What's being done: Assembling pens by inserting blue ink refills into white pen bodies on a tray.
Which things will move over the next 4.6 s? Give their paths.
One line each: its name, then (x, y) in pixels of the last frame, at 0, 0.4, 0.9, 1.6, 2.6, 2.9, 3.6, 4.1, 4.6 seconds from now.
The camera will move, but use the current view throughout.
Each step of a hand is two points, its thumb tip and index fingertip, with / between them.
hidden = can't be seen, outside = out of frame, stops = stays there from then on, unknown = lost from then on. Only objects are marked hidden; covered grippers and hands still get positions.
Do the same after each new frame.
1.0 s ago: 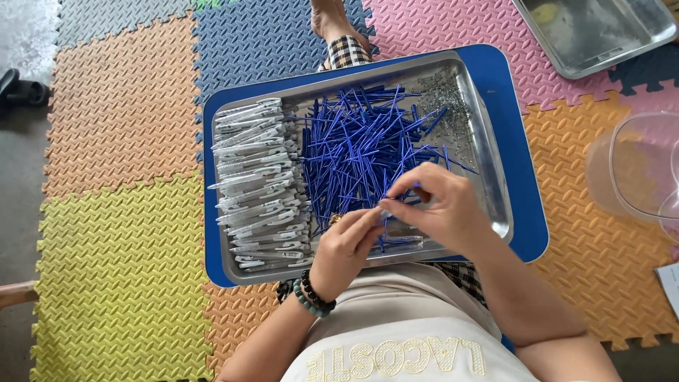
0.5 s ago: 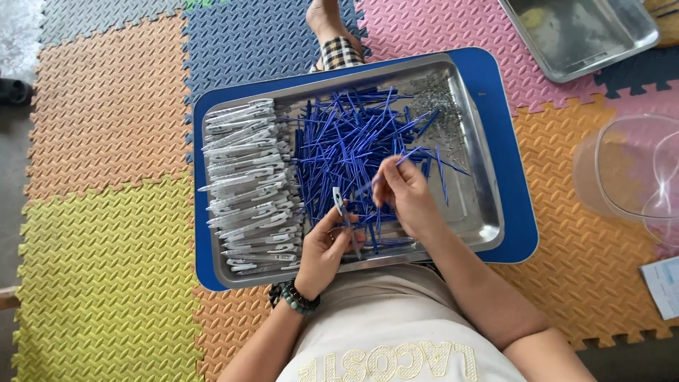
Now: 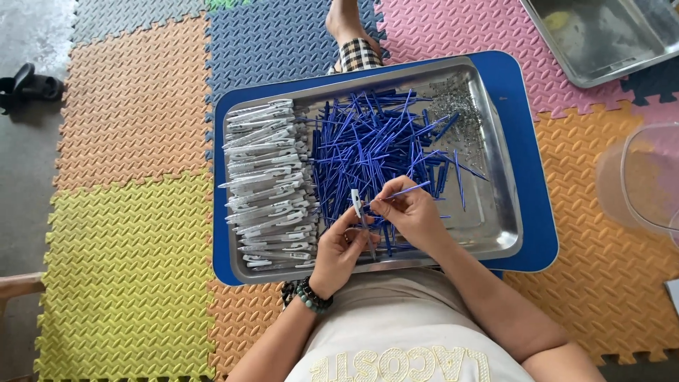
white pen body: (362, 220) (359, 219) (363, 220) (363, 221) (369, 229) (365, 232) (341, 241) (327, 241) (336, 246)
blue ink refill: (398, 194) (402, 211) (399, 221) (405, 190) (389, 175) (409, 169) (382, 194) (365, 210) (470, 143)
left hand: (364, 233)/(358, 202) (361, 232)/(356, 203) (363, 232)/(359, 202) (361, 233)/(358, 205) (366, 244)/(368, 216) (363, 243)/(364, 212) (333, 228)/(351, 225) (323, 227)/(337, 225) (333, 234)/(346, 231)
right hand: (375, 202)/(383, 200) (368, 216)/(374, 211) (366, 221)/(371, 219) (378, 199)/(392, 167) (404, 150)/(389, 156) (394, 163)/(401, 150) (368, 204)/(355, 202) (378, 194)/(361, 195) (468, 136)/(455, 137)

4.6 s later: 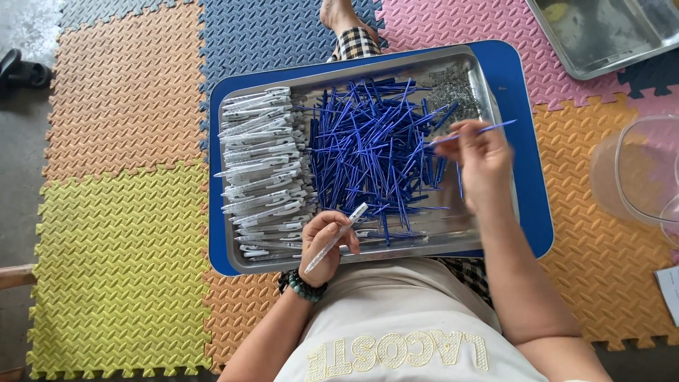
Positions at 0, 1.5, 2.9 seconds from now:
white pen body: (336, 237) (375, 220) (355, 210)
blue ink refill: (472, 133) (515, 119) (398, 188)
left hand: (334, 224)/(346, 221) (184, 179)/(197, 144) (349, 219)/(344, 197)
right hand: (471, 125)/(458, 127) (508, 112)/(494, 120) (403, 193)/(392, 184)

